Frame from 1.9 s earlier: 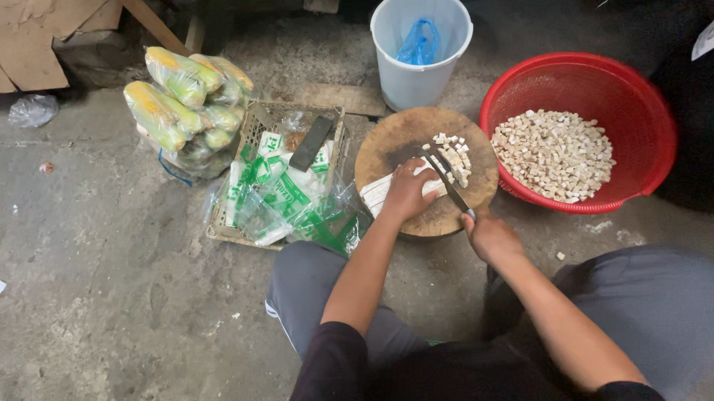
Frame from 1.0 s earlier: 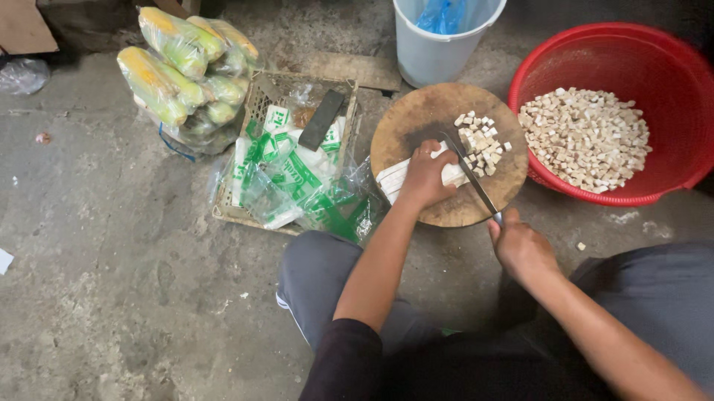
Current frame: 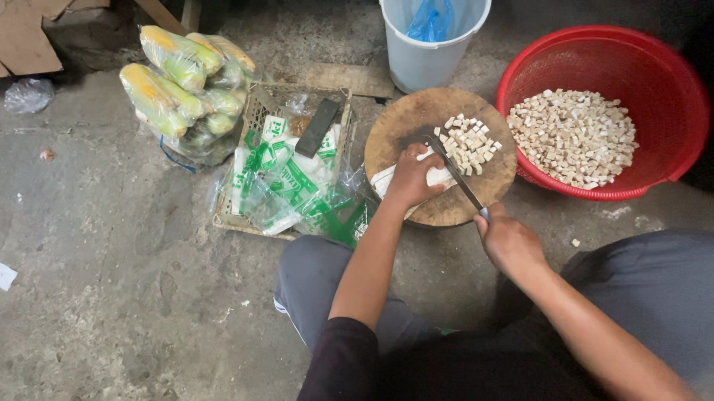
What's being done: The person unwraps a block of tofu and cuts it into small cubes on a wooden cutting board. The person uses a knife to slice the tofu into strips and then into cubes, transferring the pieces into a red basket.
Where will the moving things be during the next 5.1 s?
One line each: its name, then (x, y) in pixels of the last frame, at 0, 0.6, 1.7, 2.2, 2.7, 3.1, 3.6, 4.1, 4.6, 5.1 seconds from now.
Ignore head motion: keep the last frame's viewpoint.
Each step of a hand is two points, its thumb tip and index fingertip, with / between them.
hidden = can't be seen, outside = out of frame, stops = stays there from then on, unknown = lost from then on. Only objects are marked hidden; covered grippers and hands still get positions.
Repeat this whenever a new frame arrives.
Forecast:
kitchen knife with wooden handle: (466, 189) (462, 183) (455, 182) (451, 191) (453, 186) (451, 190) (454, 179) (453, 197) (457, 187) (509, 162)
pile of tofu cubes: (469, 144) (469, 144) (469, 144) (469, 144) (469, 144) (469, 144) (469, 144) (468, 153) (474, 148) (521, 131)
left hand: (441, 189)/(439, 167) (442, 189)/(438, 164) (435, 197)/(431, 173) (436, 199)/(432, 175) (431, 198)/(431, 175) (434, 195)/(430, 171) (436, 193)/(432, 167) (467, 108)/(464, 114) (485, 110)/(474, 116) (539, 82)/(514, 103)
right hand: (479, 218)/(495, 216) (471, 198)/(485, 198) (463, 204)/(479, 204) (463, 220)/(482, 218) (463, 205)/(478, 201) (463, 220)/(481, 218) (466, 199)/(482, 200) (474, 222)/(486, 211) (475, 213)/(486, 207) (523, 186)/(532, 173)

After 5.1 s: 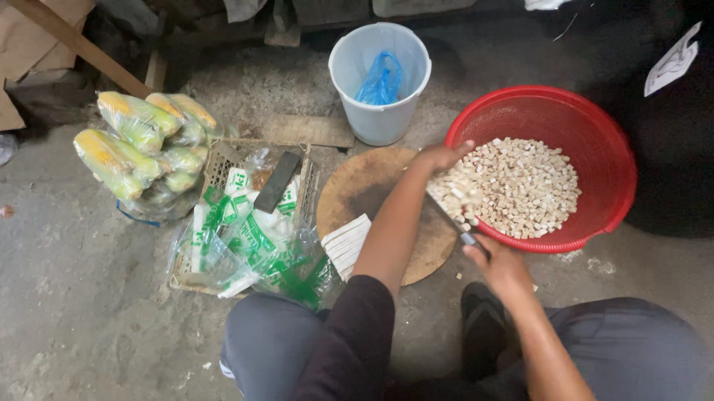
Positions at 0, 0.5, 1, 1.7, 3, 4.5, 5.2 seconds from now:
kitchen knife with wooden handle: (451, 222) (500, 207) (398, 255) (498, 289) (418, 252) (397, 244) (397, 261)
white tofu block: (349, 244) (349, 244) (361, 259) (370, 247) (378, 257) (369, 254) (367, 261)
left hand: (475, 142)/(458, 157) (429, 161)/(428, 150) (370, 284)/(354, 217) (377, 269)/(353, 206) (385, 279)/(367, 212) (387, 265)/(380, 238) (384, 262)/(376, 243)
right hand: (465, 247)/(475, 232) (499, 231)/(502, 233) (418, 286)/(425, 265) (516, 317)/(524, 306) (441, 291)/(453, 272) (416, 277)/(409, 252) (420, 300)/(414, 272)

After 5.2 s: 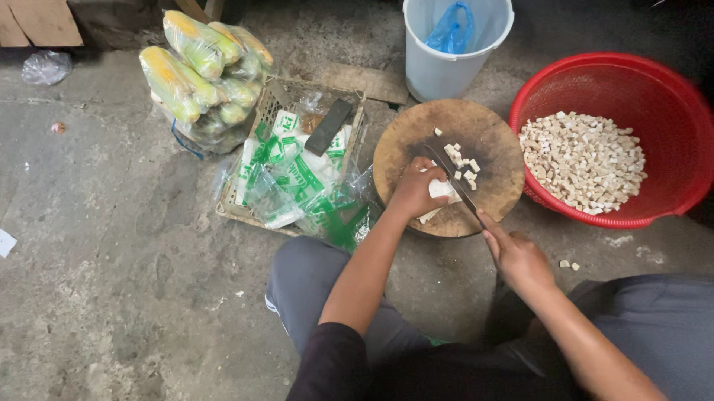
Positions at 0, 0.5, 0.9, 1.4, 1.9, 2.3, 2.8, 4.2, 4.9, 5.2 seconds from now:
kitchen knife with wooden handle: (465, 198) (460, 191) (464, 195) (455, 189) (464, 188) (462, 199) (453, 187) (452, 189) (455, 192) (454, 200)
right hand: (483, 238)/(481, 211) (473, 213)/(470, 191) (478, 225)/(476, 199) (472, 225)/(468, 198) (480, 208)/(479, 190) (481, 234)/(479, 207) (467, 220)/(464, 195) (468, 221)/(465, 196) (473, 227)/(471, 200) (467, 236)/(465, 206)

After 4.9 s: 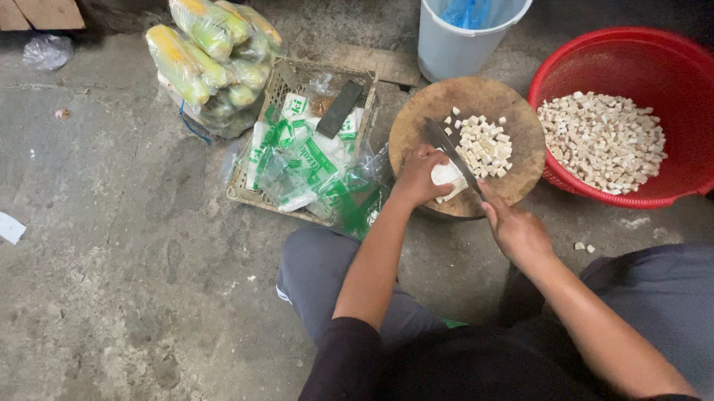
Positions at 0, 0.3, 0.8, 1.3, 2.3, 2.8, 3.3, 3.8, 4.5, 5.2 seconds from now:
left hand: (451, 188)/(445, 163) (451, 192)/(445, 167) (450, 190)/(444, 166) (453, 209)/(437, 140) (456, 197)/(426, 141) (451, 184)/(450, 157) (452, 184)/(449, 158) stops
right hand: (484, 209)/(483, 181) (478, 218)/(476, 188) (485, 222)/(482, 196) (484, 198)/(482, 177) (482, 202)/(484, 177) (488, 211)/(489, 183) (486, 216)/(485, 186) (485, 201)/(484, 175) (475, 218)/(475, 188) (487, 220)/(485, 191)

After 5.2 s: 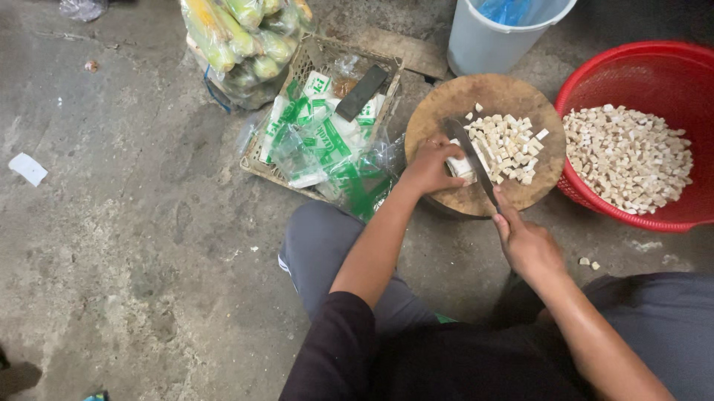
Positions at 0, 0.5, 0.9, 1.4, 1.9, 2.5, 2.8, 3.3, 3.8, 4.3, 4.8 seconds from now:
kitchen knife with wooden handle: (484, 178) (473, 174) (478, 176) (479, 179) (474, 177) (470, 177) (475, 180) (480, 175) (475, 184) (470, 179) (462, 172)
right hand: (497, 220)/(499, 190) (481, 219)/(485, 188) (490, 204)/(492, 179) (490, 219)/(493, 188) (480, 212)/(482, 184) (476, 206)/(480, 177) (485, 209)/(487, 183) (488, 204)/(492, 176) (485, 219)/(489, 190) (478, 215)/(481, 185) (470, 206)/(473, 178)

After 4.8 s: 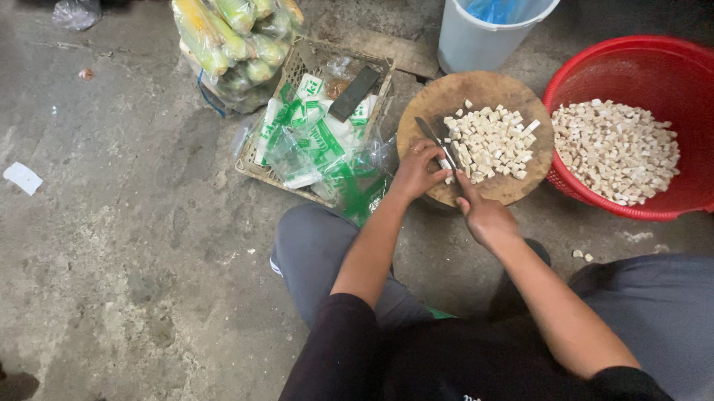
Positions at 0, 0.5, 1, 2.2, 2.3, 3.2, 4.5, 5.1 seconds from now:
kitchen knife with wooden handle: (453, 168) (469, 169) (444, 184) (439, 164) (439, 160) stops
pile of tofu cubes: (492, 141) (492, 141) (492, 141) (472, 132) (471, 133) (470, 134) stops
left hand: (450, 173)/(441, 157) (456, 172)/(453, 157) (416, 130)/(408, 111) (451, 153)/(426, 122) (453, 155)/(428, 121) (453, 155)/(427, 125) (457, 155)/(430, 125) (456, 154)/(436, 128)
right hand: (462, 202)/(464, 174) (473, 191)/(478, 163) (455, 212)/(465, 181) (457, 179)/(467, 131) (457, 184)/(461, 140) (478, 151)/(483, 134) (472, 184)/(482, 120) (462, 167)/(463, 152)

